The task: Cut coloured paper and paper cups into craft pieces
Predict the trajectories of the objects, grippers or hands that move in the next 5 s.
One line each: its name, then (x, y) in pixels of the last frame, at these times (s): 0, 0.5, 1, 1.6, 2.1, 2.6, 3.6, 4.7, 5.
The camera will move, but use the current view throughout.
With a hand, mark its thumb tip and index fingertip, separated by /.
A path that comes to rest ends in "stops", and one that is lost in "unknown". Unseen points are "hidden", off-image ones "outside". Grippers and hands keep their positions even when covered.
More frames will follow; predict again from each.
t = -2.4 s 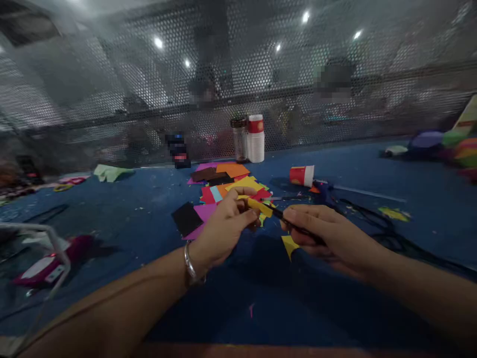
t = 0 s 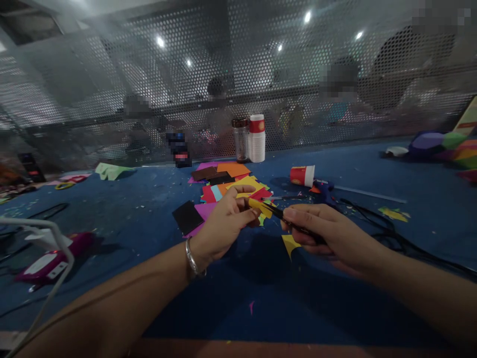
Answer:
small yellow paper piece: (260, 207) (268, 216) (268, 217) (269, 217) (267, 210) (271, 220) (276, 223) (248, 203) (247, 200)
black thread snips: (291, 221) (291, 224) (289, 226) (288, 227) (294, 209) (293, 213) (296, 215) (285, 213) (286, 224)
left hand: (262, 212)/(255, 191) (268, 220)/(263, 198) (278, 223)/(263, 204) (276, 221)/(260, 204) (268, 216)/(265, 202) (278, 229)/(275, 209) (282, 227)/(270, 220) (242, 201)/(240, 199) (241, 202)/(240, 198)
right hand: (280, 209)/(285, 231) (276, 211)/(283, 235) (274, 213)/(286, 234) (276, 211)/(288, 233) (277, 218)/(288, 212) (278, 224)/(287, 218) (278, 224)/(286, 217) (277, 208)/(281, 225) (276, 210)/(275, 231)

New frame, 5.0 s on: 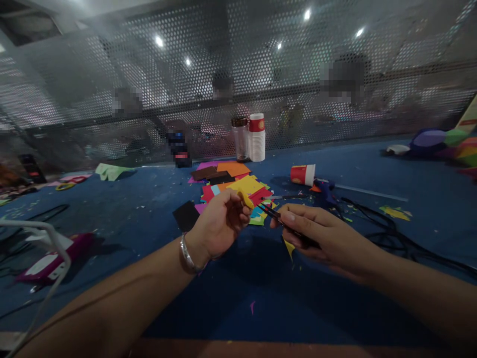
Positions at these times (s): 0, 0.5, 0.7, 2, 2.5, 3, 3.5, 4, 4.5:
small yellow paper piece: (247, 200) (248, 200) (251, 201) (264, 212) (265, 212) (266, 212) (267, 212) (247, 203) (259, 209)
black thread snips: (286, 224) (286, 223) (286, 224) (286, 225) (283, 225) (282, 226) (282, 224) (300, 214) (296, 223)
left hand: (241, 201)/(239, 198) (240, 200)/(240, 198) (244, 202)/(245, 200) (266, 218)/(256, 212) (266, 218)/(258, 213) (272, 215)/(260, 214) (272, 219)/(260, 217) (247, 206)/(244, 205) (264, 210)/(257, 207)
right hand: (276, 210)/(276, 231) (274, 209)/(276, 230) (276, 208)/(274, 230) (275, 211)/(281, 233) (273, 214)/(286, 232) (274, 209)/(289, 229) (275, 208)/(286, 227) (275, 216)/(287, 225) (285, 227)/(284, 227)

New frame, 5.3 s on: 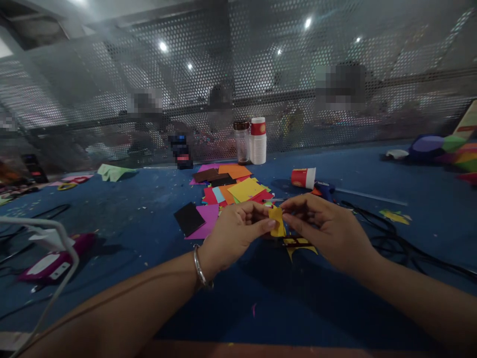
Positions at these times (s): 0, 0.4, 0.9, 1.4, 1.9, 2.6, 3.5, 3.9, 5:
right hand: (284, 216)/(281, 213) (281, 217)/(280, 215) (286, 228)/(275, 227) (286, 227)/(283, 232) (284, 228)/(287, 233) (281, 227)/(288, 233) (288, 225)/(285, 232) (283, 225)/(279, 227) (284, 224)/(281, 228)

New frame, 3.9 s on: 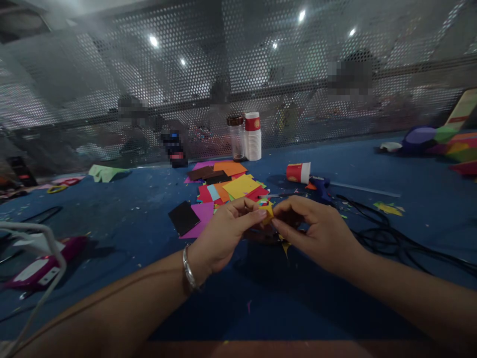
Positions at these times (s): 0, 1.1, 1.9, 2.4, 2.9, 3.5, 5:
small yellow paper piece: (268, 210) (270, 218) (271, 220) (269, 218) (272, 215) (270, 211) (266, 208)
left hand: (271, 211)/(262, 216) (275, 218)/(268, 221) (271, 226)/(269, 230) (276, 228)/(270, 231) (274, 210)/(271, 225) (272, 208)/(269, 214) (270, 210)/(261, 214)

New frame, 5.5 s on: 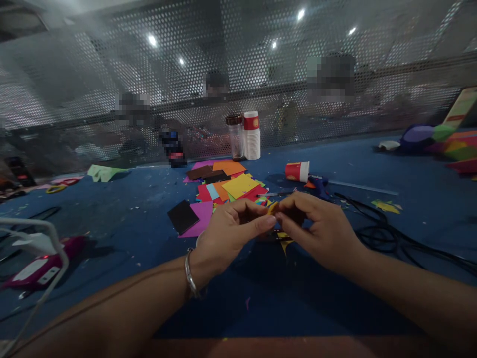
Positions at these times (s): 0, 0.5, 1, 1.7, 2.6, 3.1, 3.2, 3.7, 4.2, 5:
small yellow paper piece: (272, 209) (268, 208) (271, 211) (269, 210) (269, 213) (268, 215) (268, 218) (264, 213) (265, 214) (268, 215)
left hand: (280, 221)/(270, 217) (276, 216)/(264, 218) (283, 218)/(268, 222) (273, 213)/(266, 217) (272, 219)/(270, 216) (265, 201)/(268, 214) (269, 207)/(268, 214) (265, 211)/(261, 202) (269, 215)/(263, 210) (278, 222)/(269, 215)
right hand: (281, 214)/(279, 220) (278, 213)/(278, 219) (278, 218)/(277, 224) (278, 216)/(276, 223) (279, 218)/(278, 223) (282, 219)/(274, 222) (281, 219)/(272, 220) (277, 220)/(269, 220) (278, 219)/(274, 222) (278, 217)/(278, 222)

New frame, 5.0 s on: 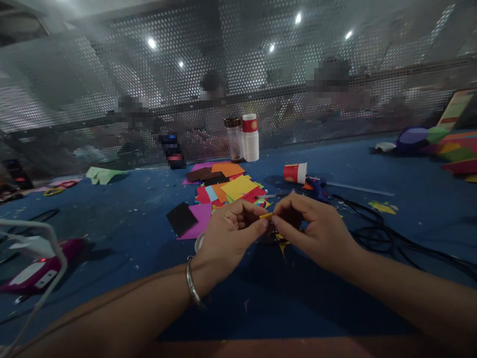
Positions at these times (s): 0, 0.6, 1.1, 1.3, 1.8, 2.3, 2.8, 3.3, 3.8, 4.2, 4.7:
small yellow paper piece: (266, 216) (267, 218) (265, 215) (252, 204) (247, 198) (248, 200) (248, 199) (250, 200) (255, 204) (261, 208) (262, 211)
black thread snips: (279, 239) (279, 239) (279, 239) (278, 237) (280, 224) (279, 221) (283, 220) (285, 219) (285, 219) (281, 220) (278, 219)
left hand: (276, 223)/(267, 216) (276, 222)/(269, 218) (268, 220)/(259, 214) (253, 206)/(252, 203) (244, 203)/(245, 196) (245, 204)/(247, 198) (245, 202)/(247, 196) (249, 201)/(249, 197) (258, 206)/(253, 196) (263, 211)/(249, 196) (263, 214)/(249, 201)
right hand: (276, 218)/(276, 223) (276, 220)/(276, 227) (277, 216)/(276, 222) (278, 231)/(278, 233) (274, 219)/(278, 223) (270, 212)/(275, 221) (273, 199)/(283, 224) (274, 199)/(283, 222) (272, 200)/(271, 223) (269, 202)/(272, 226) (267, 203)/(276, 229)

